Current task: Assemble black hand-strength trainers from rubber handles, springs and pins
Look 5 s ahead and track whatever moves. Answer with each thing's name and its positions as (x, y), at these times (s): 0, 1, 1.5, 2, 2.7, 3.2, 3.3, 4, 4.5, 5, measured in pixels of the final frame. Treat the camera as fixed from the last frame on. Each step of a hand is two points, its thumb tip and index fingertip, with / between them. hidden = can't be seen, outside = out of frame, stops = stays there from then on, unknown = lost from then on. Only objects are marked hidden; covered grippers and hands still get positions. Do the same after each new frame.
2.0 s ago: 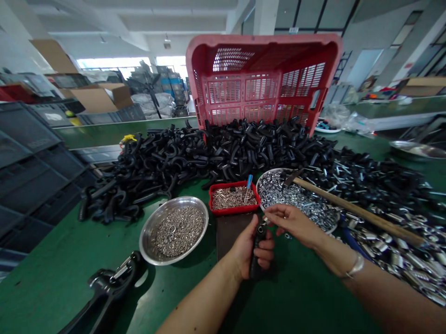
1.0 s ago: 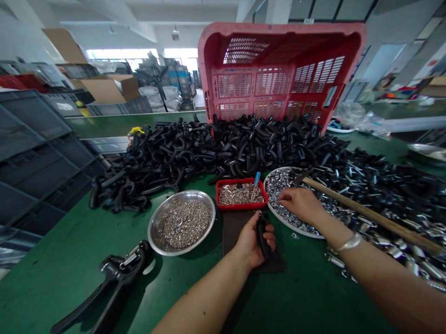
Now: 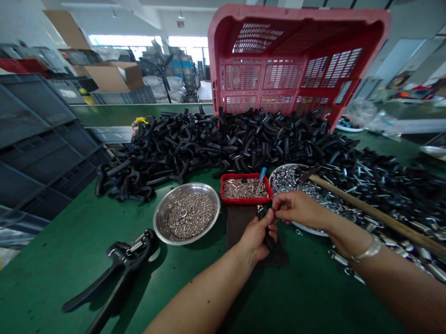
black gripper handle with adjusting screw: (267, 232) (268, 237) (265, 232) (265, 235) (270, 224) (266, 223) (264, 222) (266, 223) (261, 227) (254, 226)
steel coil spring: hidden hidden hidden (270, 206) (266, 200) (258, 200) (257, 200) (260, 203) (269, 219) (271, 224)
left hand: (274, 210)/(273, 212) (268, 210)/(274, 215) (267, 207)/(274, 214) (262, 207)/(272, 215) (269, 210)/(272, 216) (267, 204)/(267, 211) (267, 204)/(265, 211) (269, 205)/(266, 215) (275, 247)/(266, 228) (260, 241)/(251, 218)
right hand: (276, 214)/(274, 214) (266, 209)/(268, 213) (366, 228)/(360, 227) (282, 219)/(277, 208) (278, 224)/(281, 221) (276, 215)/(277, 221) (275, 215)/(276, 224) (274, 212)/(274, 223) (274, 224)/(262, 217) (270, 228)/(265, 221)

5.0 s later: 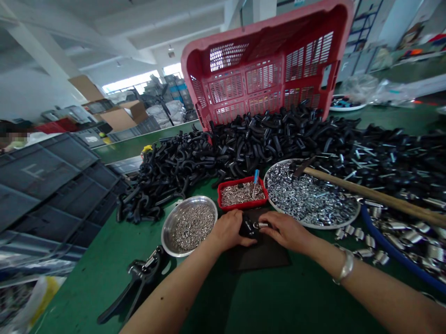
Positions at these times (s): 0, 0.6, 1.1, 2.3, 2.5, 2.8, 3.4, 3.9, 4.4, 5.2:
black gripper handle with adjusting screw: (247, 229) (247, 254) (251, 231) (250, 228) (250, 228) (250, 228) (252, 232) (247, 230) stops
steel coil spring: (263, 225) (266, 236) (264, 225) (265, 226) (265, 226) (265, 226) (266, 226) (263, 224) (261, 223) (255, 207)
wooden-handled hammer: (364, 191) (364, 191) (364, 191) (338, 213) (328, 223) (329, 223) (323, 222) (313, 229) (330, 203) (342, 199)
left hand: (255, 244)/(246, 221) (252, 253)/(254, 268) (261, 246)/(247, 221) (247, 212)/(253, 210) (251, 218)/(254, 217) (254, 215)/(255, 216) (258, 224)/(253, 217) (261, 243)/(247, 222) (262, 239)/(245, 220) (180, 195)/(186, 192)
right hand: (262, 229)/(257, 223) (266, 239)/(261, 239) (268, 227)/(268, 227) (330, 218)/(330, 207) (318, 224)/(320, 214) (319, 225)/(320, 217) (322, 234)/(320, 215) (328, 247)/(306, 222) (336, 211)/(332, 197) (246, 209)/(249, 213)

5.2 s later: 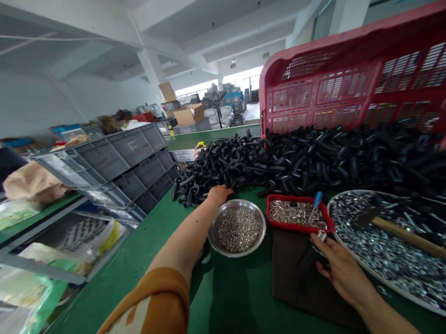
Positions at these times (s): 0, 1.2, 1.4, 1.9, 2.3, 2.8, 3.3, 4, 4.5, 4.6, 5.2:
black gripper handle with adjusting screw: (308, 261) (333, 261) (329, 261) (323, 267) (321, 262) (316, 263) (305, 264) stops
black forked gripper handle: hidden (348, 224) (344, 238) (347, 250) (337, 242) (329, 244) (321, 249) stops
steel coil spring: (321, 237) (342, 237) (327, 240) (321, 250) (322, 240) (321, 250) (318, 256) stops
left hand: (228, 194)/(234, 192) (308, 219)/(315, 226) (308, 229)/(313, 240) (311, 234)/(318, 251) (349, 285)/(308, 228) (334, 297)/(312, 230) (295, 220)/(289, 212) (295, 211)/(293, 211) (301, 245)/(302, 245) (302, 246)/(303, 246) (308, 251)/(304, 250)
right hand: (311, 235)/(311, 240) (329, 237)/(323, 232) (318, 241)/(312, 237) (314, 251)/(314, 256) (313, 236)/(303, 236) (314, 218)/(316, 224) (303, 211)/(300, 211) (331, 235)/(320, 232) (348, 263)/(333, 250) (346, 256)/(335, 248) (330, 248)/(327, 250)

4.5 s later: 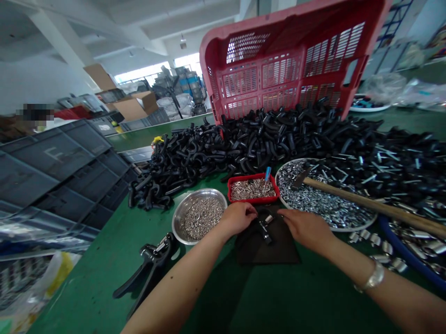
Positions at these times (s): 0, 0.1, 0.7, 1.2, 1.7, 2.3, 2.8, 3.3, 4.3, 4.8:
black gripper handle with adjusting screw: (257, 230) (257, 230) (257, 230) (260, 232) (259, 232) (259, 230) (258, 231) (258, 234) (266, 243) (263, 244)
black forked gripper handle: (259, 215) (259, 215) (259, 215) (258, 217) (259, 219) (258, 218) (256, 218) (261, 219) (252, 219) (248, 219)
wooden-handled hammer: (367, 204) (367, 204) (367, 204) (367, 204) (367, 204) (357, 194) (341, 230) (364, 206) stops
small blue-handled screwdriver: (267, 176) (267, 176) (267, 176) (267, 176) (267, 176) (267, 176) (267, 176) (267, 176) (274, 191) (279, 201)
left hand: (255, 215)/(257, 214) (255, 215)/(257, 215) (260, 218)/(258, 218) (274, 248)/(260, 217) (273, 251)/(257, 210) (273, 252)/(257, 207) (273, 254)/(258, 208) (270, 243)/(260, 217) (258, 219)/(251, 208) (256, 219)/(251, 208)
right hand: (287, 218)/(278, 212) (284, 213)/(278, 209) (275, 211)/(274, 212) (283, 223)/(270, 214) (287, 221)/(276, 210) (335, 195)/(338, 189) (320, 222)/(305, 204) (310, 213)/(300, 199) (260, 178)/(264, 171) (270, 207)/(274, 202)

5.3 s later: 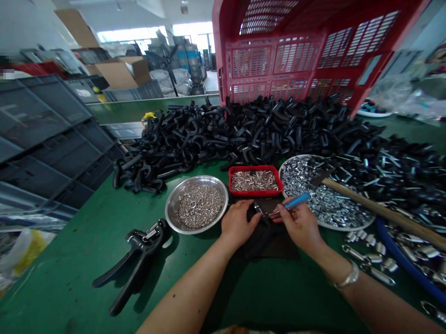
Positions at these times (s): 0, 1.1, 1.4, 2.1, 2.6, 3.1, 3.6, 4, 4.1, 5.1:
black forked gripper handle: (253, 213) (244, 225) stops
small blue-handled screwdriver: (293, 203) (264, 170) stops
left hand: (260, 212)/(254, 201) (209, 205)/(208, 204) (203, 200)/(204, 198) (205, 198)/(205, 197) (207, 201)/(207, 201) (210, 201)/(211, 200) (209, 194)/(209, 193) (246, 207)/(247, 206) (251, 210)/(252, 210) (249, 211)/(250, 210)
right hand: (278, 206)/(283, 203) (220, 198)/(220, 198) (210, 198)/(211, 199) (241, 194)/(237, 194) (283, 213)/(276, 209) (284, 215)/(278, 211) (288, 220)/(280, 216) (288, 223)/(280, 218) (289, 225)/(281, 219) (286, 221)/(273, 216)

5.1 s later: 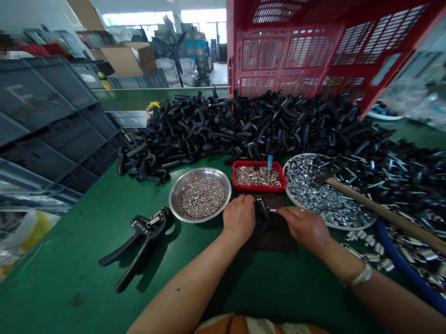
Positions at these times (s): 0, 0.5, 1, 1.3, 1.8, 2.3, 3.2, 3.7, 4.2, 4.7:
left hand: (251, 204)/(252, 204) (262, 202)/(259, 202) (263, 206)/(263, 205) (264, 206)/(263, 204) (258, 202)/(257, 201) (257, 202)/(256, 201) (253, 206)/(258, 198) (265, 212)/(266, 187) (273, 214)/(286, 196) (268, 215)/(283, 197)
right hand: (288, 216)/(275, 211) (272, 203)/(266, 200) (264, 203)/(261, 203) (263, 204)/(262, 205) (263, 206)/(262, 207) (265, 210)/(257, 205) (270, 216)/(266, 213) (278, 231)/(266, 219) (279, 236)/(268, 218) (277, 235)/(268, 218)

